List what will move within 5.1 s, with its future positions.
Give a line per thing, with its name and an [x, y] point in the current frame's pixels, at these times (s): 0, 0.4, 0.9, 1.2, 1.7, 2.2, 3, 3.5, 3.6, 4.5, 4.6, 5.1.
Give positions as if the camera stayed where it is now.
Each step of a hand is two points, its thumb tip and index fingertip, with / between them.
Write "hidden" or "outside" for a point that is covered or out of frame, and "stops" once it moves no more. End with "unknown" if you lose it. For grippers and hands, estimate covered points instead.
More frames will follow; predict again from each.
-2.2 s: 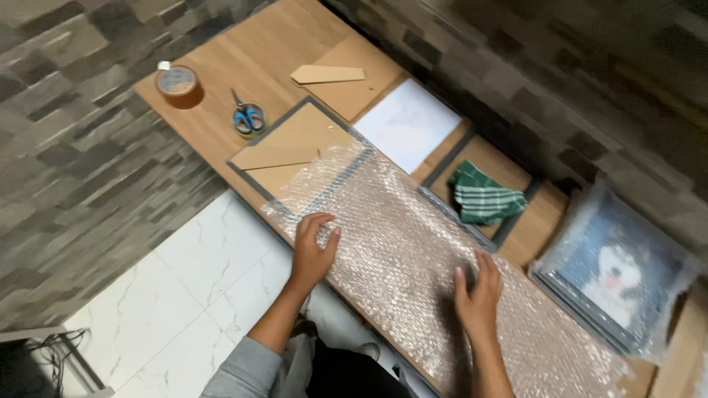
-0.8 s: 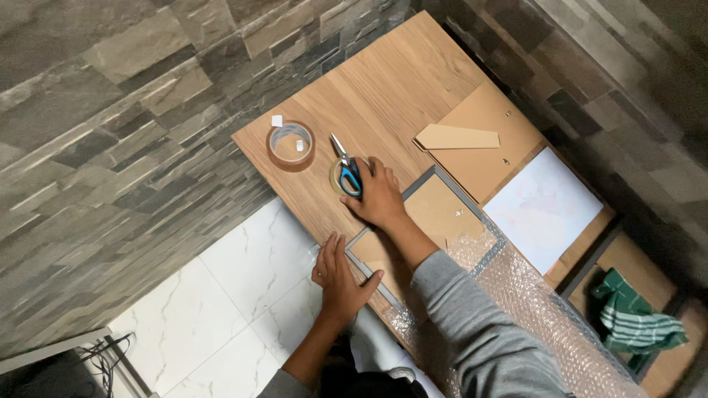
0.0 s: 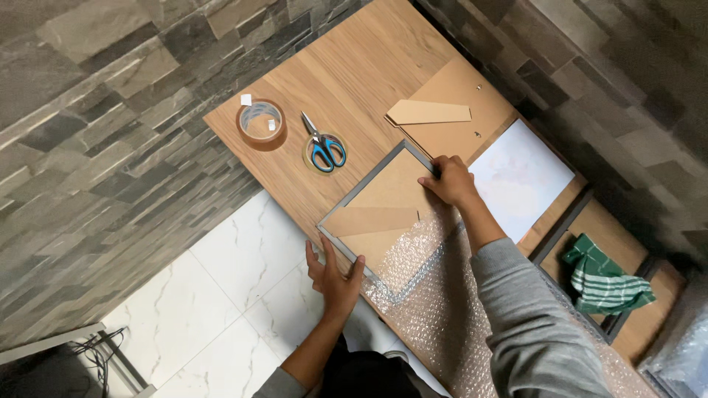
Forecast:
grey picture frame with cardboard back and stand: [389, 221] [385, 212] [366, 176] [370, 163] [507, 270] outside outside outside outside outside stops
left hand: [364, 259]/[322, 234] [360, 253]/[315, 230] [329, 229]/[287, 205] [316, 205]/[268, 167] [431, 243]/[423, 188] [545, 374]/[552, 334] outside/[574, 372] outside/[580, 372] outside/[579, 371] [556, 389]/[561, 359] stops
right hand: [422, 180]/[433, 162] [416, 170]/[427, 151] [411, 144]/[426, 121] [434, 133]/[458, 109] [579, 283]/[618, 283] outside outside outside outside outside outside outside

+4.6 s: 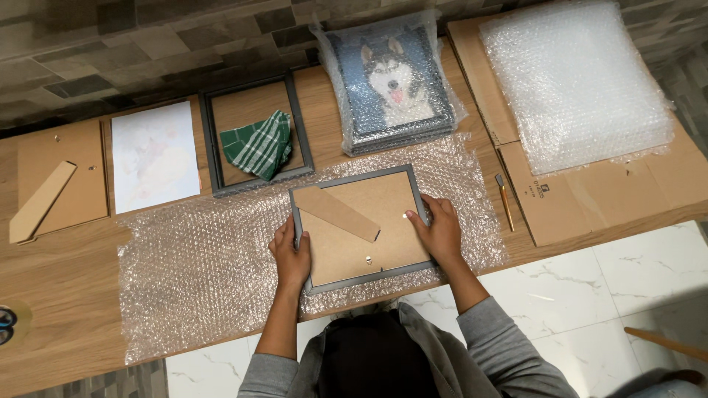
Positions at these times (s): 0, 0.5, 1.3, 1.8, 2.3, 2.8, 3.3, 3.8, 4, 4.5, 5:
long bubble wrap sheet: [290, 248] [290, 248] [290, 248] [290, 248] [290, 248] [290, 248] [299, 246] [281, 257] [275, 257] stops
left hand: [305, 237]/[291, 217] [305, 238]/[292, 217] [307, 237]/[294, 218] [309, 239]/[294, 217] [318, 239]/[301, 217] [465, 274]/[470, 260] [472, 271]/[473, 262] [410, 280]/[402, 289] [405, 280]/[387, 290] [380, 251]/[375, 219] [379, 253]/[372, 222]
right hand: [408, 215]/[422, 197] [409, 214]/[422, 197] [409, 213]/[423, 196] [410, 213]/[425, 196] [428, 228]/[435, 209] [471, 210]/[490, 191] [473, 205]/[483, 190] [390, 219]/[394, 175] [381, 226]/[389, 181] [385, 234]/[376, 219] [380, 212]/[385, 178]

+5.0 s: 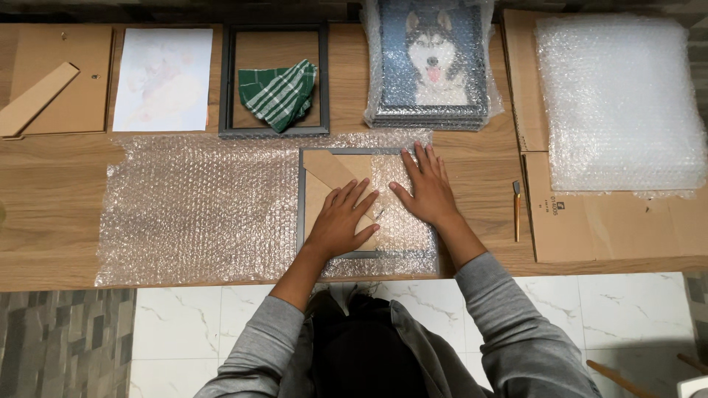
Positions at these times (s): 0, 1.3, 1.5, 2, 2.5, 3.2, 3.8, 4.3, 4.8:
left hand: [379, 227]/[379, 195] [369, 230]/[383, 202] [360, 231]/[376, 200] [331, 265]/[295, 206] [333, 262]/[296, 204] [333, 260]/[297, 204] [330, 262]/[295, 201] [365, 230]/[368, 197] [376, 243]/[383, 211]
right hand: [390, 186]/[402, 153] [415, 223]/[427, 190] [417, 229]/[433, 193] [412, 280]/[431, 226] [420, 266]/[430, 241] [420, 263]/[430, 242] [415, 278]/[432, 232] [407, 220]/[417, 184] [402, 220]/[411, 185]

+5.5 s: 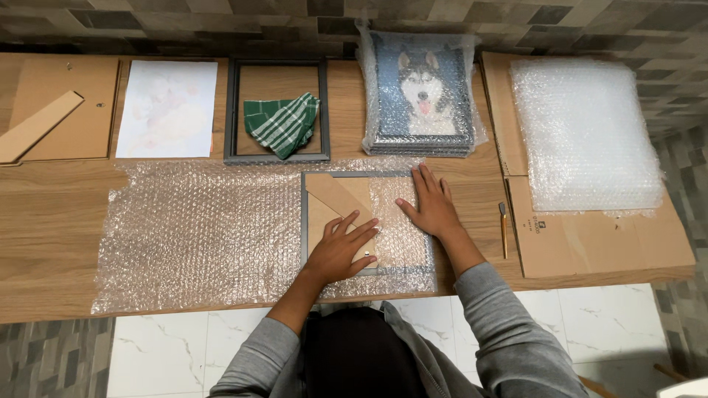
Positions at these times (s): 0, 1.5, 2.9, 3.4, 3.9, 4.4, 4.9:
long bubble wrap sheet: [263, 232] [274, 216] stops
blue-handled scissors: hidden hidden outside outside outside [168, 221] [281, 252]
clear tape roll: hidden hidden outside outside outside [12, 233] [231, 238]
left hand: [375, 259]/[376, 231] [372, 247]/[374, 222] [36, 284]/[33, 304] outside outside [70, 248]/outside [240, 252]/[241, 255]
right hand: [395, 202]/[411, 170] [389, 246]/[401, 210] [68, 303]/[64, 294] outside outside [188, 232]/[199, 220] [285, 256]/[293, 249]

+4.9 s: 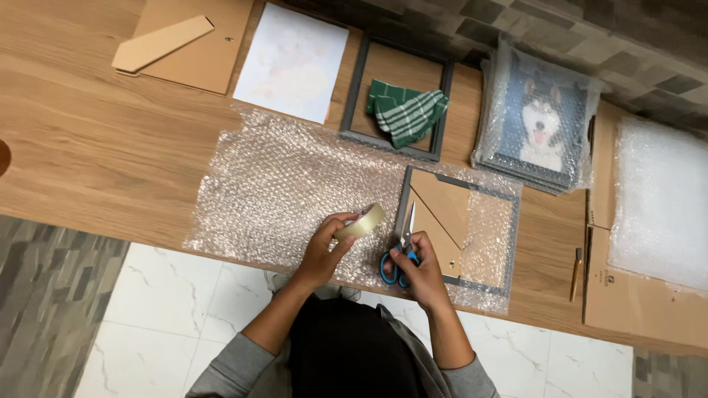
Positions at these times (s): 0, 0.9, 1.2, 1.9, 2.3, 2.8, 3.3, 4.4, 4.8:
blue-handled scissors: [403, 250] [380, 237] [355, 236] [360, 232] stops
clear tape roll: [360, 223] [379, 253] [354, 242] [353, 241] [355, 246] [350, 255] [354, 254] [370, 259] [371, 253]
left hand: [355, 237]/[349, 239] [357, 270]/[361, 265] [337, 266]/[342, 256] [343, 254]/[342, 246] [349, 257]/[345, 250] [346, 259]/[337, 253] [352, 260]/[340, 253] [355, 262]/[349, 269] [356, 254]/[354, 265]
right hand: [391, 252]/[398, 246] [383, 244]/[378, 216] [356, 237]/[355, 217] [359, 248]/[357, 221] [363, 245]/[357, 231] [371, 251]/[358, 246] [370, 259]/[361, 249] [359, 273]/[352, 259] [360, 266]/[352, 253]

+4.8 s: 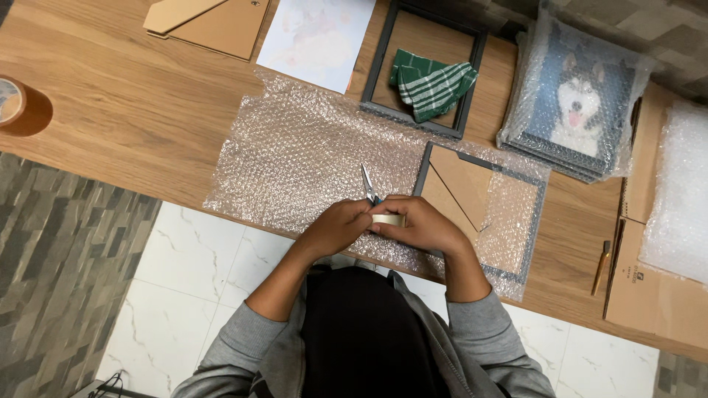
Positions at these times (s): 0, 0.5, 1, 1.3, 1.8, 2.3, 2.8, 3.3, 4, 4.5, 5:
clear tape roll: [384, 220] [372, 183] [372, 179] [372, 179] [372, 179] [372, 179] [372, 179] [370, 180] [377, 226] [387, 227] [408, 229]
left hand: [369, 221]/[366, 231] [365, 178]/[361, 162] [372, 158]/[367, 144] [387, 86]/[376, 67] [375, 90]/[373, 74] [376, 79]/[373, 61] [364, 144]/[358, 126] [350, 186]/[348, 169] [356, 230]/[366, 235] [394, 236]/[367, 236] [401, 227]/[382, 242]
right hand: [372, 231]/[364, 218] [375, 174]/[377, 161] [395, 159]/[400, 145] [468, 108]/[479, 98] [459, 115]/[466, 108] [462, 109]/[470, 102] [427, 148]/[437, 129] [379, 185]/[385, 163] [389, 237]/[378, 224] [390, 238]/[386, 220] [396, 243]/[396, 219]

